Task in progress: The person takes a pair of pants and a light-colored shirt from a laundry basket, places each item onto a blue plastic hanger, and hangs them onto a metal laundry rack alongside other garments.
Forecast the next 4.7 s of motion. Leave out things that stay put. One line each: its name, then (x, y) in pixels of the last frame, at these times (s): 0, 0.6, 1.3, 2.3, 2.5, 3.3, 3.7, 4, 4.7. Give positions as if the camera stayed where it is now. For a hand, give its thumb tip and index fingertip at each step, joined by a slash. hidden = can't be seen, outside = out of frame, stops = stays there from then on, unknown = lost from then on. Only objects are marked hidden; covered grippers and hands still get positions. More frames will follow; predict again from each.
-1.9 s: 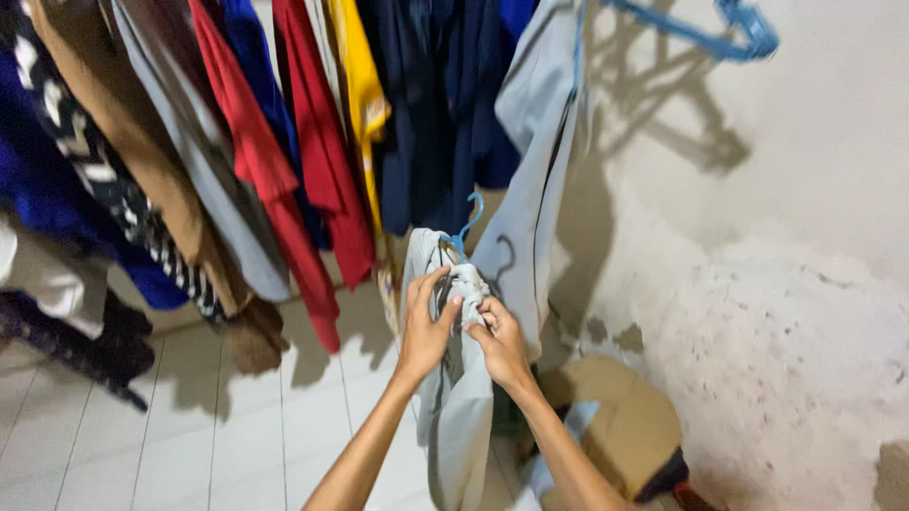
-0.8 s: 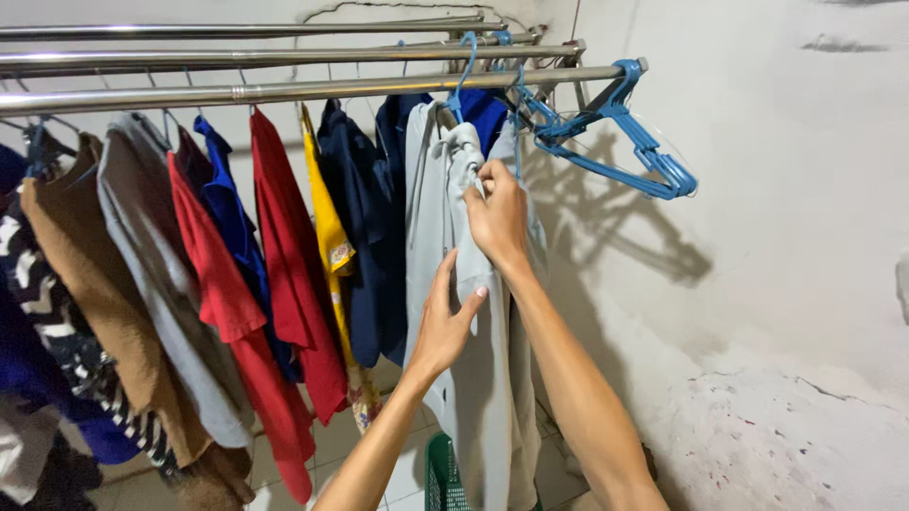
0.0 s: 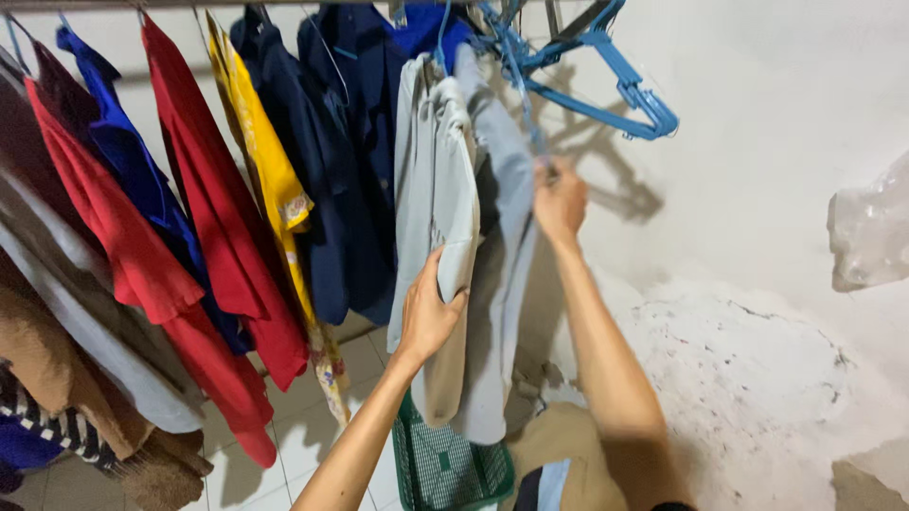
light gray hoodie: (433, 234) (470, 225) (487, 287) (497, 246) stops
blue plastic hanger: hidden hidden hidden hidden hidden hidden hidden (655, 72) (655, 290)
left hand: (464, 291)/(444, 245) (492, 335)/(473, 301) (537, 449)/(528, 418) (613, 383)/(607, 366) (612, 327)/(601, 303) (639, 183)/(631, 149) (635, 168)/(626, 137) (646, 164)/(637, 131) (634, 359)/(636, 347)
right hand: (537, 160)/(543, 159) (549, 188)/(578, 175) (543, 411)/(539, 411) (609, 373)/(600, 367) (612, 318)/(604, 314) (665, 141)/(682, 126) (660, 119)/(667, 111) (670, 124)/(679, 118) (687, 362)/(696, 359)

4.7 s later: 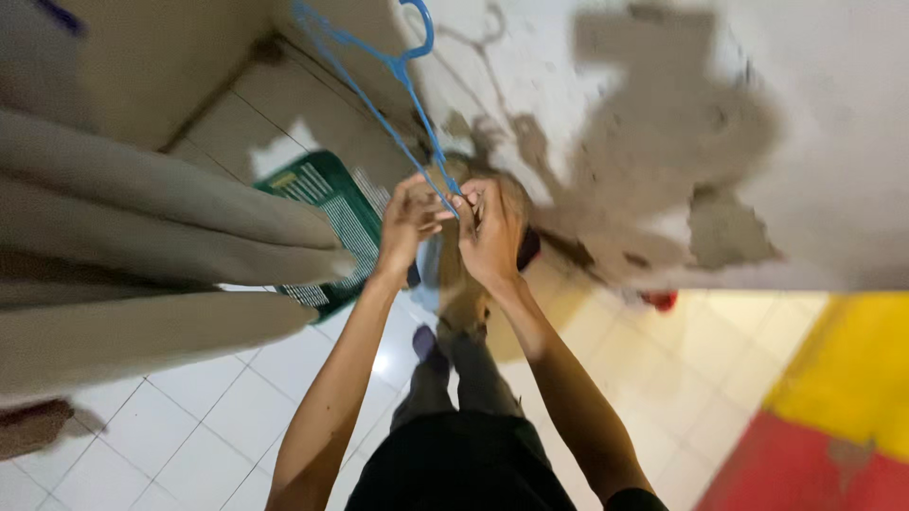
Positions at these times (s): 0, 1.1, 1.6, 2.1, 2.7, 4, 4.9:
blue plastic hanger: (395, 99) (496, 258) (505, 280) (510, 281) hidden (547, 259) (580, 288)
khaki shorts: (462, 263) (451, 243) (451, 243) (445, 240) (444, 324) (521, 327) (522, 345)
left hand: (423, 197)/(427, 178) (479, 302)/(475, 297) (464, 297)/(447, 280) (441, 280)/(437, 278) (451, 334)/(456, 331) (482, 253)/(459, 201) (461, 264)/(471, 257)
right hand: (461, 199)/(470, 193) (490, 292)/(489, 292) (493, 304)/(488, 310) (491, 305)/(489, 305) (478, 303)/(469, 312) (544, 317)/(545, 288) (594, 317)/(607, 322)

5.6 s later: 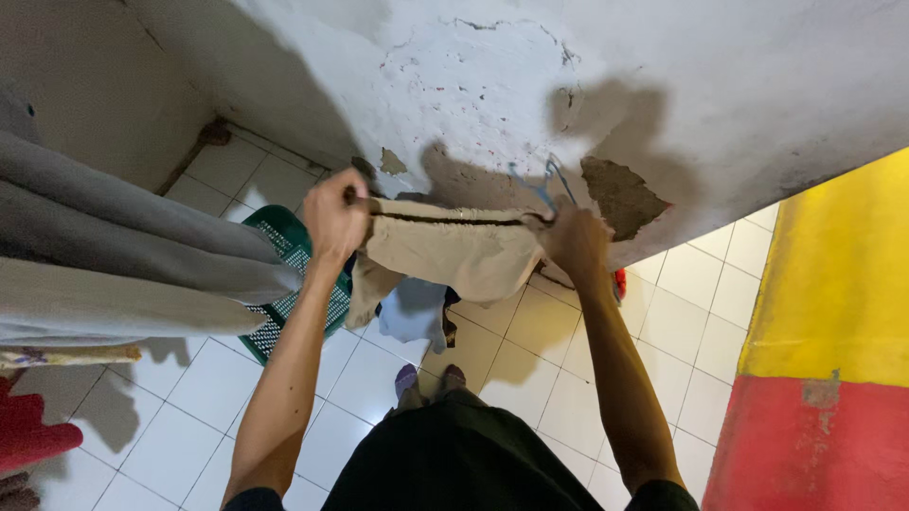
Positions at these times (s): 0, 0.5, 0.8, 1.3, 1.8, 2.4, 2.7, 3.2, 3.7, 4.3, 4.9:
blue plastic hanger: (544, 192) (509, 175) (484, 145) (433, 191) (468, 226) (468, 205) (465, 198) (451, 180) (457, 184) (430, 176) (442, 189)
khaki shorts: (447, 248) (439, 263) (437, 264) (419, 257) (424, 253) (444, 261) (445, 262) (449, 251) (442, 242) (432, 241) (427, 248)
left hand: (359, 201)/(362, 195) (380, 205)/(383, 202) (391, 203)/(392, 197) (367, 183)/(361, 180) (343, 190)/(345, 186) (402, 230)/(400, 205) (403, 206)/(400, 197) (413, 197)/(409, 200) (422, 208)/(415, 204) (403, 197)/(400, 222) (404, 195)/(426, 191)
right hand: (522, 223)/(548, 226) (527, 196)/(528, 194) (523, 168)/(515, 173) (482, 213)/(473, 215) (479, 232)/(485, 238) (490, 209)/(490, 214) (487, 200)/(489, 211) (521, 181)/(535, 181) (522, 186)/(526, 199) (499, 208)/(506, 205) (512, 215)/(505, 189)

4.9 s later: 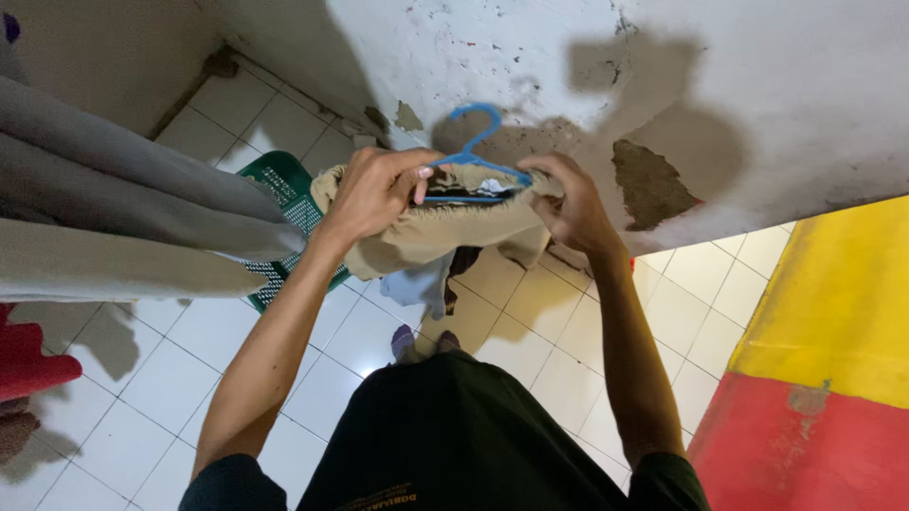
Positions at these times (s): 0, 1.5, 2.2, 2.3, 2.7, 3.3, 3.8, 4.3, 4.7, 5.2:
blue plastic hanger: (463, 163) (494, 233) (497, 204) (481, 207) (474, 198) (455, 160) (464, 152) (512, 170) (501, 165) (497, 185)
khaki shorts: (440, 223) (451, 266) (468, 250) (464, 253) (465, 246) (464, 225) (457, 209) (494, 210) (501, 217) (489, 215)
left hand: (423, 164)/(447, 163) (404, 220)/(411, 215) (428, 221)/(427, 212) (421, 224)/(429, 201) (431, 199)/(428, 208) (415, 177)/(417, 165) (422, 168)/(424, 162) (480, 221)/(492, 204) (459, 202)/(440, 165) (389, 164)/(388, 145)
right hand: (531, 197)/(527, 170) (512, 230)/(516, 240) (510, 199)/(514, 212) (501, 204)/(499, 211) (524, 195)/(535, 187) (551, 182)/(554, 194) (542, 183)/(547, 179) (511, 169)/(499, 167) (514, 148)/(494, 169) (506, 180)/(500, 192)

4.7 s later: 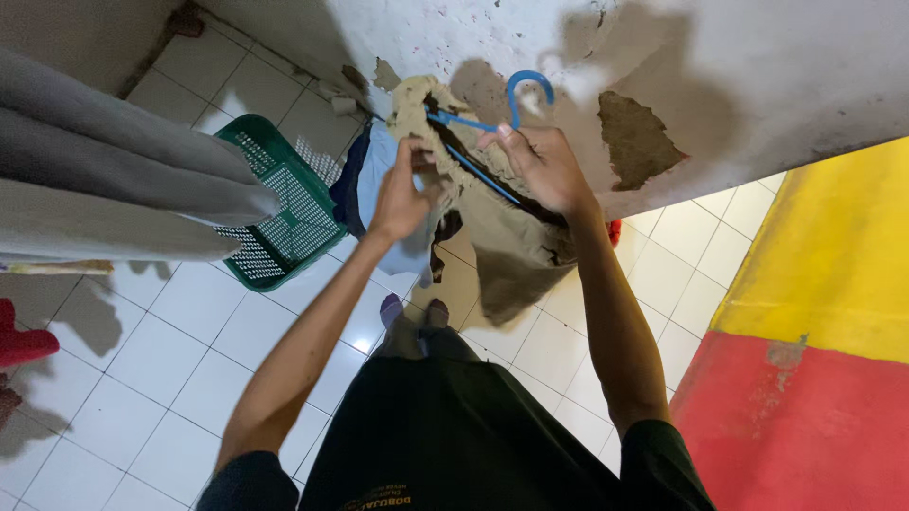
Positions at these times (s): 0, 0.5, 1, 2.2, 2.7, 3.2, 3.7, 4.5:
blue plastic hanger: (490, 145) (485, 166) (506, 171) (435, 178) (423, 195) (435, 200) (426, 198) (381, 223)
khaki shorts: (490, 199) (478, 197) (477, 225) (416, 233) (415, 231) (378, 249) (352, 249) (384, 255)
left hand: (447, 185)/(427, 146) (375, 145)/(372, 125) (403, 174)/(390, 162) (369, 189)/(366, 185) (338, 210)/(361, 191) (343, 198)/(356, 197) (352, 205)/(363, 196) (317, 235)/(330, 218)
right hand: (503, 126)/(482, 149) (495, 161)/(489, 173) (536, 150)/(536, 158) (428, 248)/(433, 226) (464, 221)/(462, 217) (537, 204)/(553, 191) (424, 182)/(421, 180) (481, 211)/(478, 199)

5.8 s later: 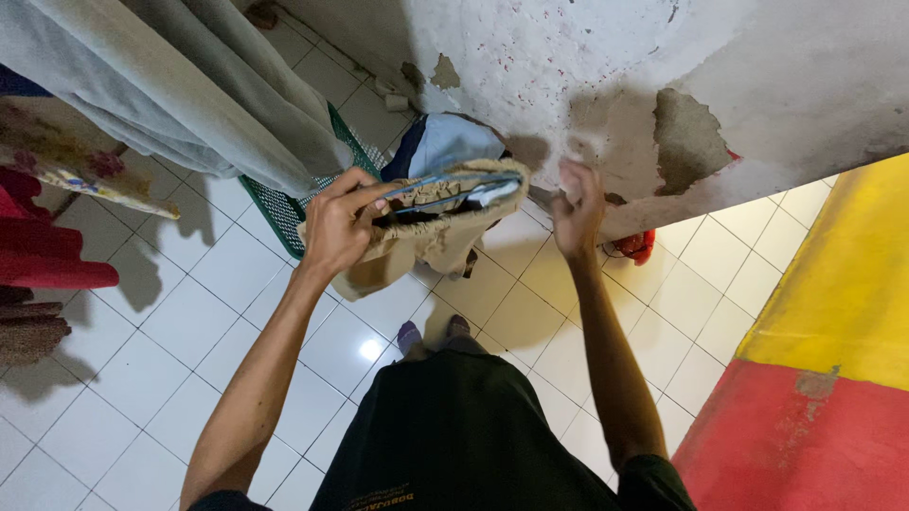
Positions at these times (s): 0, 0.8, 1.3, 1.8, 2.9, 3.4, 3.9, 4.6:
blue plastic hanger: (440, 192) (456, 206) (450, 209) (448, 211) (460, 206) (468, 219) (472, 193) (482, 187)
khaki shorts: (426, 227) (450, 240) (446, 236) (445, 240) (442, 238) (444, 246) (448, 230) (465, 214)
left hand: (383, 202)/(399, 185) (403, 211)/(406, 222) (409, 218)/(404, 224) (417, 219)/(411, 223) (381, 222)/(401, 206) (407, 219)/(414, 210) (389, 198)/(373, 152) (388, 197)/(370, 162)
right hand: (561, 196)/(563, 166) (535, 202)/(530, 179) (536, 204)/(530, 182) (529, 206)/(512, 190) (510, 215)/(509, 205) (497, 231)/(497, 214) (486, 188)/(486, 187) (506, 173)/(497, 180)

